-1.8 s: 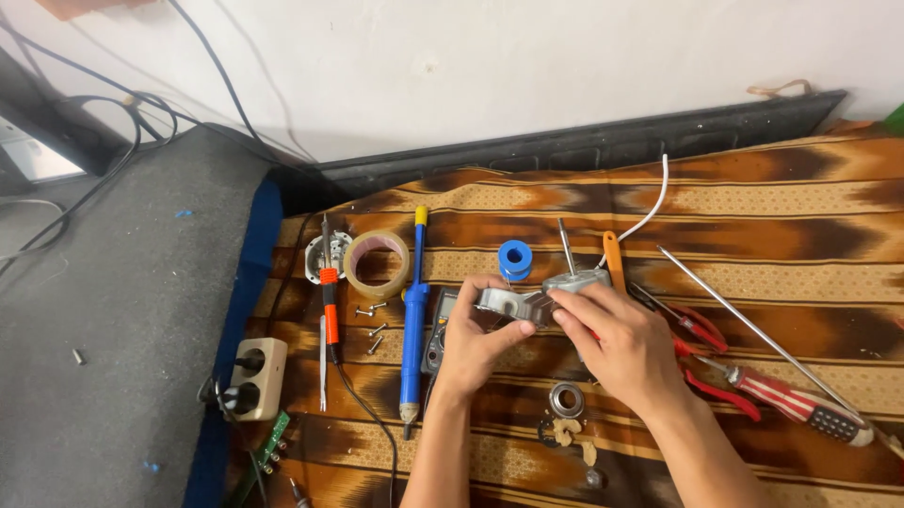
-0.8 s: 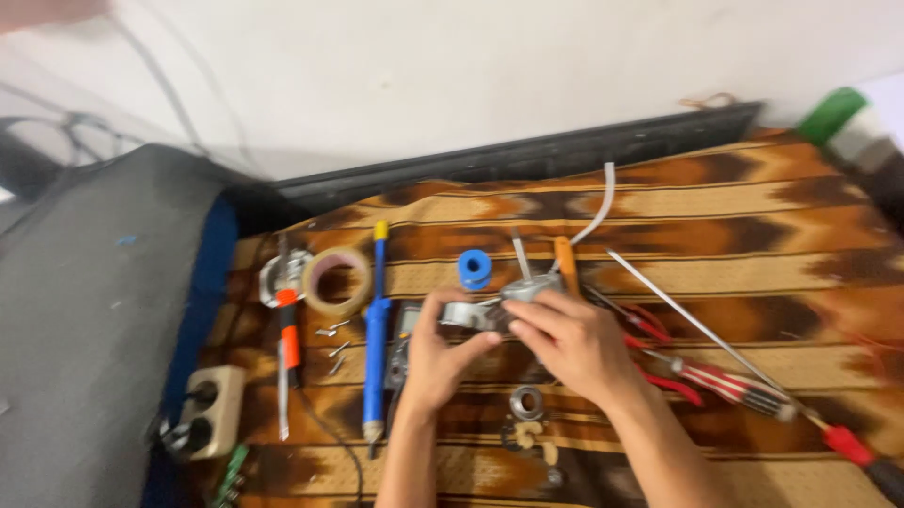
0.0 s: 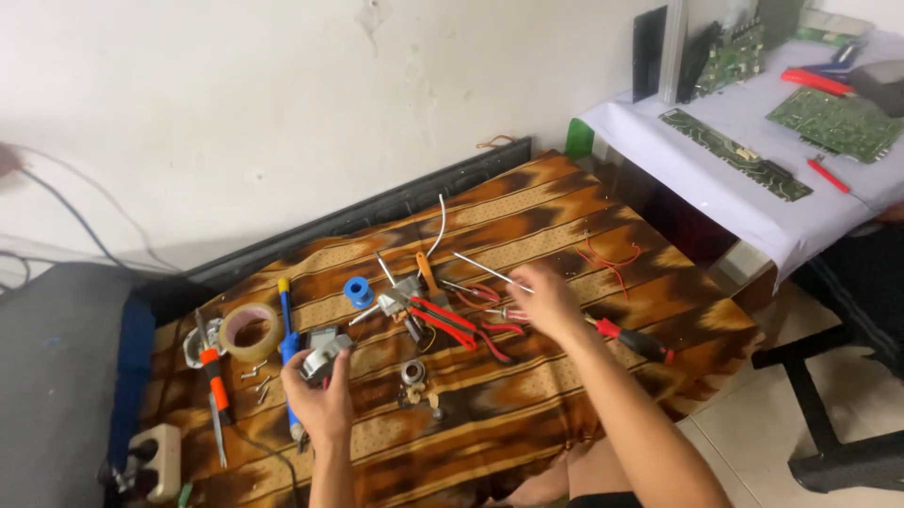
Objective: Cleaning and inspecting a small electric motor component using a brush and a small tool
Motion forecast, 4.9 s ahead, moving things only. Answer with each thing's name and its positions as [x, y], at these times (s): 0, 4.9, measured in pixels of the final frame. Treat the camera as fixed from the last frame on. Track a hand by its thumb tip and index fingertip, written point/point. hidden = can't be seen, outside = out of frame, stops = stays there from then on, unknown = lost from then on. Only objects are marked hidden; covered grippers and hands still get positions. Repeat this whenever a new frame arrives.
round perforated metal motor end cover: [318, 365] [376, 417]

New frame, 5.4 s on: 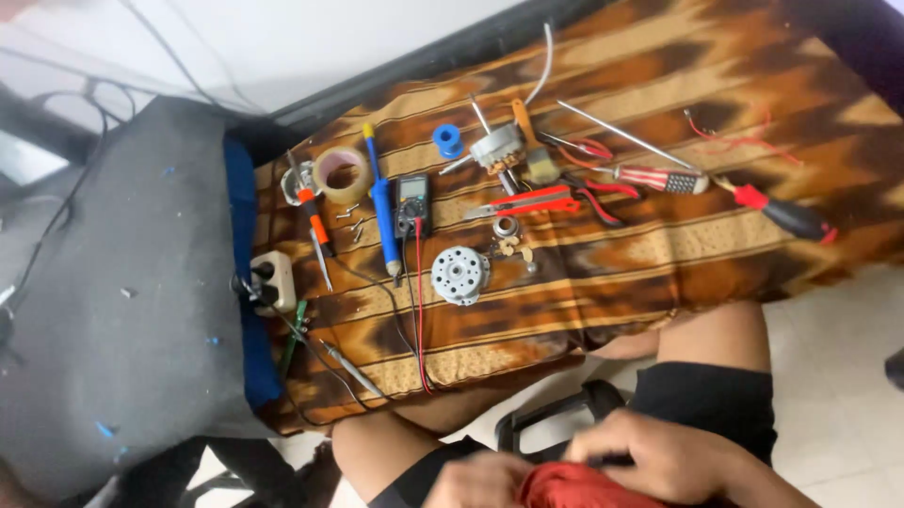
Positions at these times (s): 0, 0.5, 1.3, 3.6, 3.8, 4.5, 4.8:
round perforated metal motor end cover: [459, 274] [459, 274] [461, 268] [467, 279] [467, 279] [462, 237] [470, 236]
red utility knife: [527, 202] [527, 202] [530, 203] [539, 205] [539, 206] [545, 207] [548, 206]
right hand: [592, 431]/[594, 431] [563, 223]/[564, 189] [539, 218]/[544, 203] [552, 220]/[560, 210] stops

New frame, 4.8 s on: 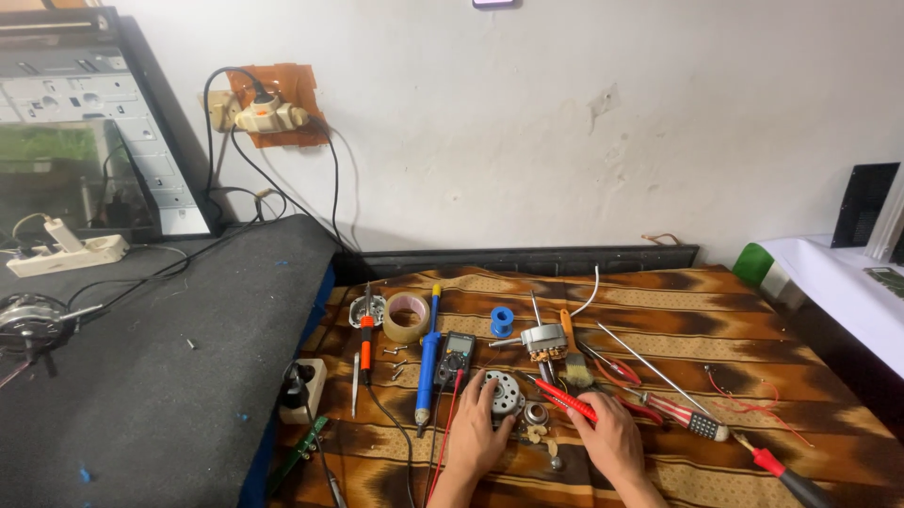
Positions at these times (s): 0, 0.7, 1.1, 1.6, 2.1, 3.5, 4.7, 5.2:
round perforated metal motor end cover: [500, 395] [503, 392] [503, 391] [500, 390] [500, 390] [497, 377] stops
red utility knife: [566, 399] [558, 402] [558, 404] [558, 415] [558, 419] [633, 371] stops
small round metal bushing: [557, 463] [557, 463] [557, 463] [557, 463] [557, 463] [557, 463] [554, 409] [507, 268]
left hand: [511, 415]/[494, 379] [509, 414]/[498, 375] [508, 414]/[494, 369] [509, 419]/[493, 371] [509, 420]/[492, 372] [534, 440]/[529, 418] [558, 408]/[558, 399] [507, 278]/[507, 268]
right hand: [572, 411]/[580, 404] [567, 412]/[571, 404] [573, 411]/[568, 398] [574, 422]/[566, 407] [573, 426]/[565, 412] [634, 396]/[649, 376] [605, 390]/[621, 365] [517, 283]/[512, 264]

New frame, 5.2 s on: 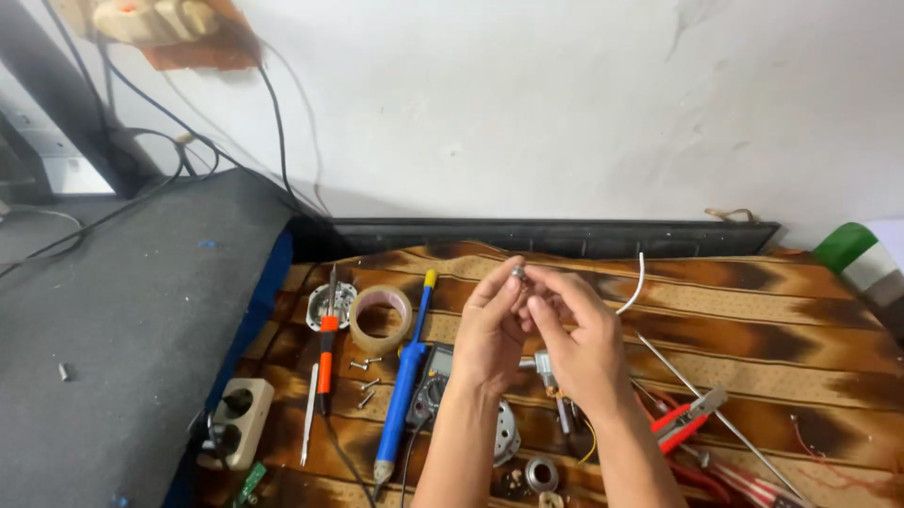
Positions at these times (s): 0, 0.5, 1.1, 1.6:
small round metal bushing: [518, 272] [551, 283] [558, 291] [566, 301]
left hand: [518, 286]/[519, 266] [550, 295]/[547, 272] [561, 301]/[557, 281] [558, 300]/[570, 282]
right hand: [534, 305]/[528, 273] [570, 295]/[567, 274] [574, 301]/[573, 289] [572, 309]/[574, 305]

